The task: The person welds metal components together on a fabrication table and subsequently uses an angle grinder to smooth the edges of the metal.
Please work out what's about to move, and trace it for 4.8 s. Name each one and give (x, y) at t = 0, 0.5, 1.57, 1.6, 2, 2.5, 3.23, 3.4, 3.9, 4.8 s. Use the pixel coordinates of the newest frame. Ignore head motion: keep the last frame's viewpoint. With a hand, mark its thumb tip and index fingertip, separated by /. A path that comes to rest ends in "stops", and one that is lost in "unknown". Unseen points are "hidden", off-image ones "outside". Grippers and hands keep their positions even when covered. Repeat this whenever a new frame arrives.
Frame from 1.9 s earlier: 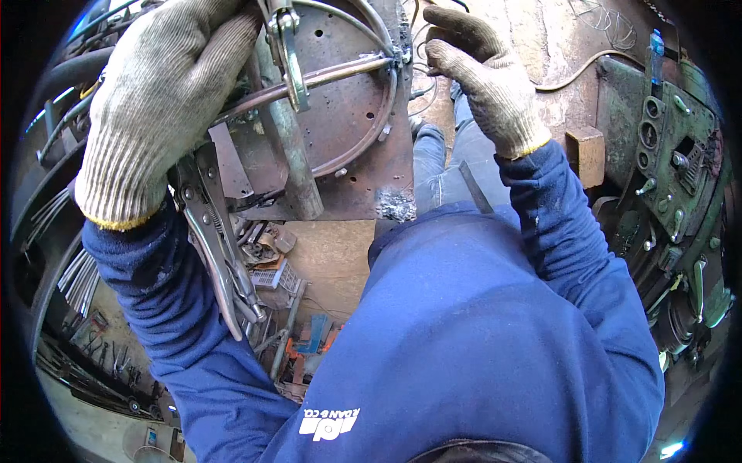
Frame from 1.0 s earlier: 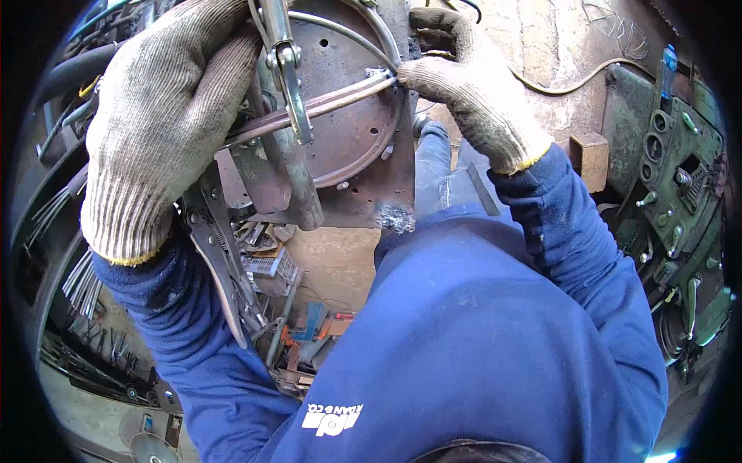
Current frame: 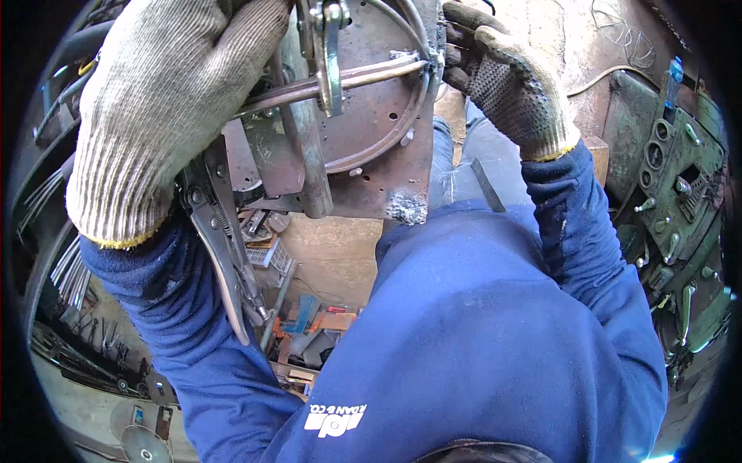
welding electrode holder: hidden hidden hidden hidden hidden hidden (671, 143) (587, 157) (537, 165) (524, 158)
left hand: outside outside (301, 31)/outside (304, 31)/outside (313, 19)/outside (305, 30)/(316, 7) outside outside outside outside

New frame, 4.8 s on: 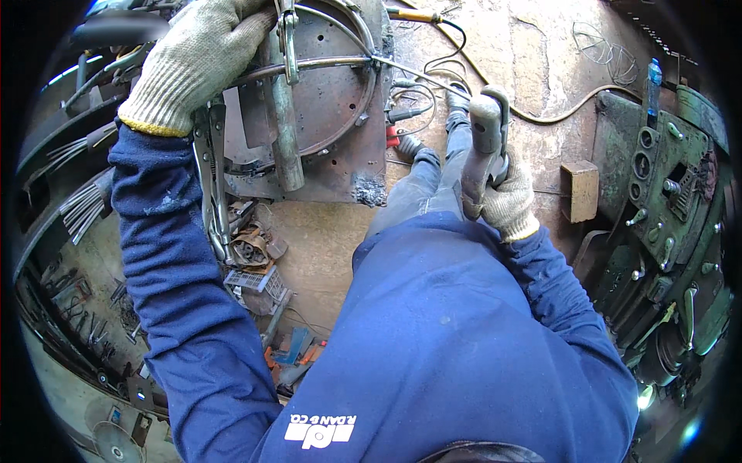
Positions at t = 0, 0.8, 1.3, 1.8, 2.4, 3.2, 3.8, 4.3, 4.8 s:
welding electrode holder: (485, 148) (474, 154) (504, 48) (444, 12) (481, 74) (509, 143) (486, 146) (491, 143) (497, 139)
right hand: (459, 176)/(475, 145) (455, 188)/(470, 157) (484, 86)/(499, 65) (473, 54)/(492, 29) (465, 43)/(484, 25) (481, 172)/(496, 146) (465, 175)/(479, 142) (472, 169)/(485, 119) (475, 171)/(485, 145)

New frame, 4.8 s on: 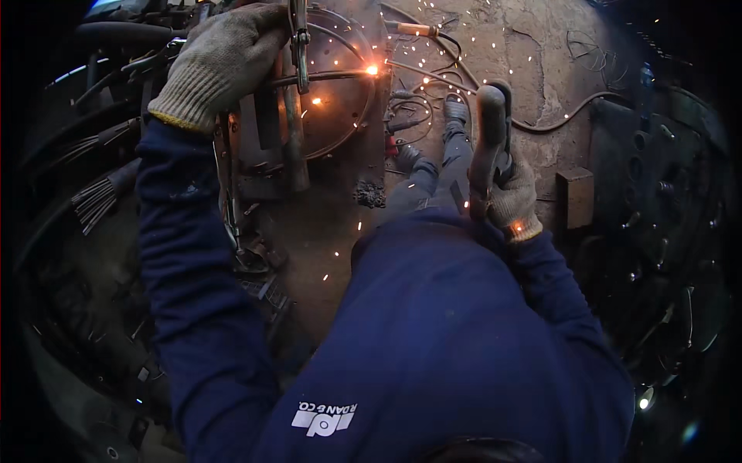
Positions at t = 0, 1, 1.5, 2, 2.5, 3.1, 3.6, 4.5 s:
welding electrode holder: (490, 145) (506, 142) (514, 140) (543, 142) (678, 134) (622, 3) outside outside
left hand: (277, 26)/(286, 16) (264, 36)/(274, 6) (279, 26)/(287, 15) (285, 23)/(291, 10) (287, 24)/(295, 14) (280, 36)/(286, 28) (244, 49)/(232, 58) (268, 39)/(272, 82)
right hand: (470, 174)/(479, 150) (461, 177)/(468, 148) (486, 160)/(494, 143) (520, 152)/(526, 142) (655, 129)/(654, 114) (626, 7)/outside outside outside

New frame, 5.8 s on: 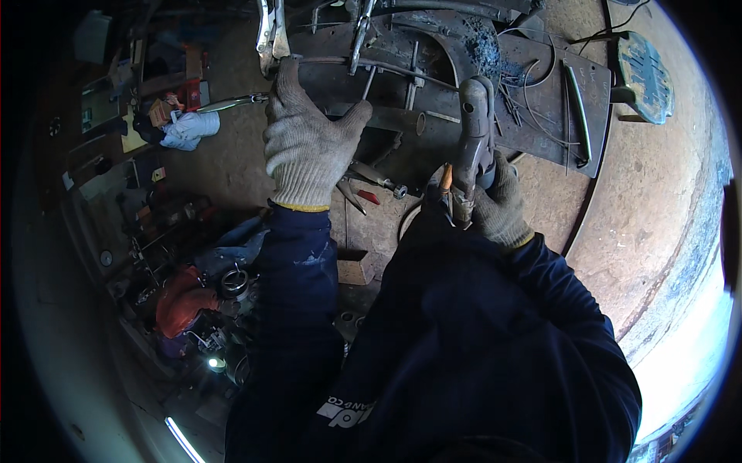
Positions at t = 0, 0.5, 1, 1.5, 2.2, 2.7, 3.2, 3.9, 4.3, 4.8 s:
welding electrode holder: (473, 145) (472, 144) (494, 141) (476, 146) (474, 145) (471, 145) (472, 144) (473, 141) (469, 140) (491, 135)
left hand: (360, 109)/(287, 65) (364, 108)/(288, 63) (374, 102)/(295, 55) (364, 112)/(284, 65) (364, 111)/(284, 67) (365, 107)/(286, 61) (363, 113)/(290, 67) (362, 108)/(285, 63) (363, 108)/(288, 61) (368, 106)/(283, 62)
right hand: (460, 182)/(465, 155) (461, 179)/(464, 154) (471, 175)/(476, 152) (462, 183)/(466, 161) (459, 181)/(466, 158) (458, 181)/(464, 156) (469, 168)/(459, 175) (459, 181)/(465, 158) (454, 178)/(460, 155) (477, 176)/(469, 162)

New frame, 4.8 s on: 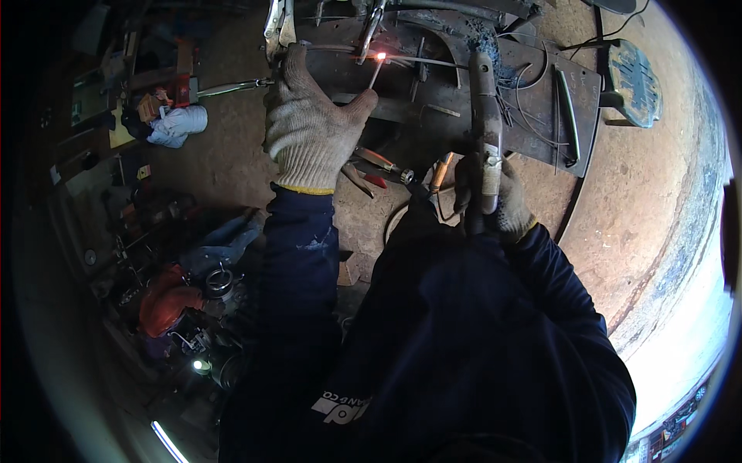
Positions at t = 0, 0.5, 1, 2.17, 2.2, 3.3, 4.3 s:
welding electrode holder: (487, 130) (474, 128) (496, 126) (459, 131) (459, 132) (513, 110) hidden
left hand: (370, 97)/(290, 48) (365, 97)/(293, 50) (368, 92)/(294, 45) (366, 96)/(289, 50) (365, 96)/(288, 50) (373, 89)/(299, 48) (355, 83)/(330, 61)
right hand: (473, 168)/(465, 155) (476, 155)/(475, 141) (489, 161)/(487, 141) (461, 163)/(464, 142) (460, 163)/(464, 142) (512, 139)/(498, 120) unknown

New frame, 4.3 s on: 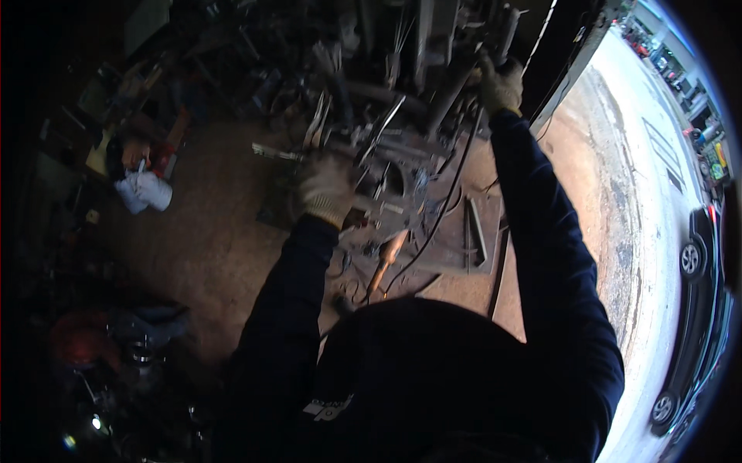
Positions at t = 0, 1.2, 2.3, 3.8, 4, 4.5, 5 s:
thin metal rod: hidden hidden hidden (462, 254) (472, 254) (507, 253) (490, 259)
left hand: (352, 184)/(340, 167) (405, 285)/(402, 269) (303, 396)/(301, 393) (360, 402)/(358, 396) (363, 393)/(362, 386) (377, 360)/(376, 354) (369, 364)/(369, 361)
right hand: (479, 56)/(505, 62) (423, 309)/(427, 287) (469, 375)/(472, 386) (459, 287)/(455, 291) (481, 286)/(475, 289) (510, 300)/(506, 305) (491, 296)/(490, 302)

